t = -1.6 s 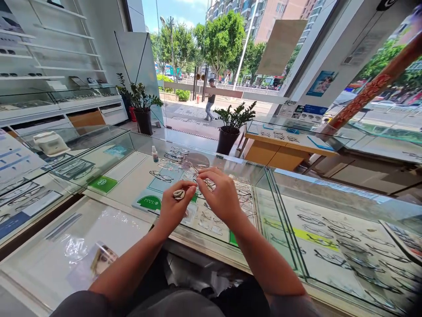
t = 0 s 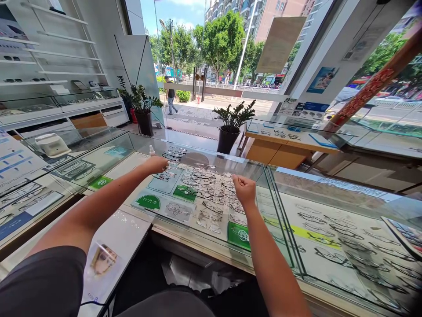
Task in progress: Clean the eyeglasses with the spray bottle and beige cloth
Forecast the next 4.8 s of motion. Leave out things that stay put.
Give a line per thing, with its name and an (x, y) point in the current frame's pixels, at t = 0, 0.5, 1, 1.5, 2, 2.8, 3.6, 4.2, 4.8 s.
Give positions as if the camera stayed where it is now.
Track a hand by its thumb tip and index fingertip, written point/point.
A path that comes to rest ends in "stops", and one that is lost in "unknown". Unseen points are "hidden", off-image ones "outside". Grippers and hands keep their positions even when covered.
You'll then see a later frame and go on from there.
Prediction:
thin-framed eyeglasses: (228, 174) (228, 174) (229, 172) (220, 166) (219, 168) (220, 166) (220, 170) (221, 170) (220, 161)
beige cleaning cloth: (166, 164) (168, 158) (171, 150) (204, 163) (204, 169) (206, 170) (208, 173) (209, 174) (202, 166)
left hand: (161, 172)/(163, 171) (166, 168)/(165, 167) (176, 155)/(173, 156) (216, 166)/(211, 169) (216, 171)/(213, 174) (217, 172)/(216, 174) (218, 174)/(217, 177) (219, 175)/(218, 178) (213, 165)/(211, 169)
right hand: (234, 176)/(244, 188) (232, 176)/(243, 188) (233, 172)/(242, 185) (224, 171)/(227, 179) (216, 174)/(217, 179) (221, 174)/(222, 178) (224, 172)/(235, 165) (226, 172)/(236, 164) (226, 178)/(226, 167)

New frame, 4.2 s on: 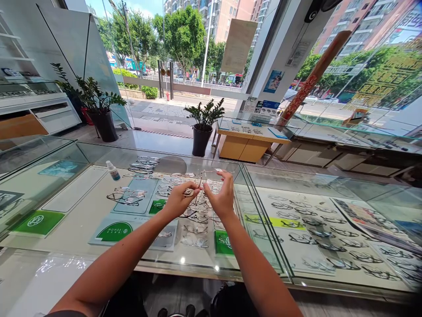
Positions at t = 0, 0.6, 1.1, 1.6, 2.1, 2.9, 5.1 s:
thin-framed eyeglasses: (202, 182) (199, 172) (198, 178) (199, 182) (201, 181) (201, 182) (199, 185)
beige cleaning cloth: (189, 192) (179, 185) (184, 188) (155, 194) (149, 195) stops
small spray bottle: (113, 171) (113, 171) (113, 171) (113, 171) (113, 171) (107, 164) (100, 171)
left hand: (200, 189)/(199, 192) (192, 180)/(191, 183) (197, 186)/(196, 188) (164, 175)/(164, 172) (140, 158)/(140, 161) (117, 164)/(115, 162) (109, 170)/(104, 169)
right hand: (207, 183)/(217, 174) (207, 189)/(206, 177) (192, 194)/(193, 184) (198, 187)/(199, 179) (199, 187)/(200, 179) (199, 187)/(201, 179) (209, 187)/(201, 184)

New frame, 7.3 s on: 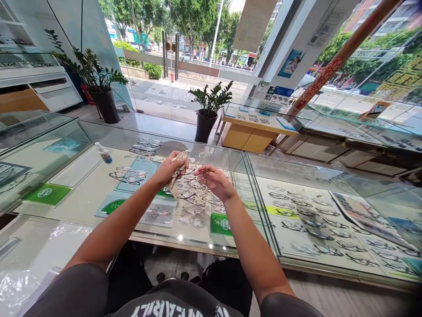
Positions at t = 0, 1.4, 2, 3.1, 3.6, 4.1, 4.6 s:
thin-framed eyeglasses: (196, 166) (195, 170) (197, 166) (198, 169) (194, 167) (188, 150) (183, 149)
beige cleaning cloth: (177, 172) (186, 172) (192, 174) (194, 181) (193, 175) (194, 167) (193, 165)
left hand: (188, 158)/(182, 158) (182, 153)/(177, 159) (190, 165)/(181, 166) (201, 176)/(191, 185) (192, 164)/(194, 170) (191, 163)/(191, 167) (188, 160)/(188, 163)
right hand: (209, 174)/(200, 170) (208, 174)/(199, 171) (210, 166)/(204, 163) (202, 172)/(198, 166) (200, 173)/(202, 161) (199, 168)/(197, 178) (199, 170)/(200, 179)

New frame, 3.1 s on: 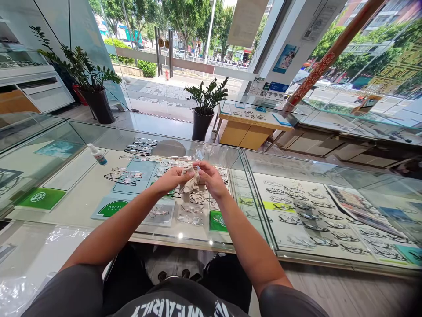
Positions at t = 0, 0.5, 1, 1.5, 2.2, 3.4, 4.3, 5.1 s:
thin-framed eyeglasses: (194, 167) (191, 165) (183, 149) (179, 148) (195, 169) stops
beige cleaning cloth: (189, 180) (188, 173) (188, 165) (186, 163) (188, 179) stops
left hand: (197, 175)/(188, 184) (188, 163)/(191, 169) (186, 162)/(187, 166) (183, 159)/(184, 162) (197, 171)/(197, 172) (200, 180)/(201, 180) (201, 181)/(201, 176) (199, 170)/(198, 174)
right hand: (198, 171)/(195, 165) (196, 171)/(198, 160) (195, 166)/(194, 177) (196, 168)/(196, 177) (201, 166)/(198, 164) (201, 166)/(198, 168) (199, 167)/(199, 168) (197, 167)/(193, 168)

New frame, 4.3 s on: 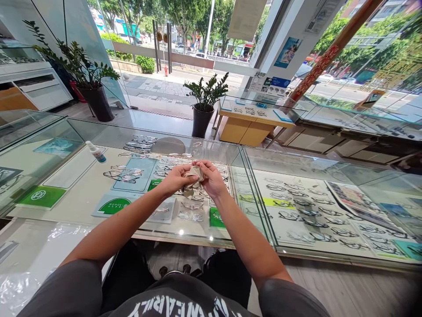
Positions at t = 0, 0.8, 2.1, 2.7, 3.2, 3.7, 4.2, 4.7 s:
thin-framed eyeglasses: (195, 168) (193, 168) (195, 168) (194, 167) (192, 167) (191, 163) (190, 162) (192, 160)
beige cleaning cloth: (194, 178) (191, 177) (192, 178) (192, 176) (188, 179) (184, 172) (185, 171) (188, 169)
left hand: (201, 178)/(201, 174) (198, 167)/(198, 171) (201, 178)/(198, 176) (198, 171)/(199, 175) (200, 172)/(198, 168) (181, 153)/(190, 160) (181, 152)/(193, 157) (177, 150)/(187, 161)

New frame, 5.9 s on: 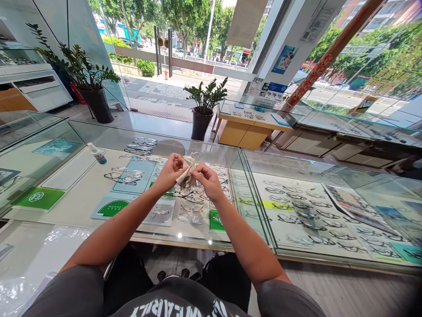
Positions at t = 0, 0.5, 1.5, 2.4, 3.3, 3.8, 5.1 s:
thin-framed eyeglasses: (189, 163) (189, 161) (188, 159) (184, 165) (184, 165) (186, 166) (197, 169)
beige cleaning cloth: (185, 173) (185, 173) (185, 172) (182, 178) (183, 182) (183, 183) (183, 178)
left hand: (195, 171)/(181, 163) (194, 170)/(191, 169) (190, 166)/(190, 164) (192, 164)/(186, 170) (189, 163)/(186, 170) (193, 167)/(187, 169) (182, 154)/(184, 164)
right hand: (193, 172)/(195, 176) (192, 173)/(194, 177) (194, 171)/(192, 176) (187, 179)/(184, 182) (190, 179)/(189, 185) (191, 178)/(189, 184) (208, 167)/(205, 171)

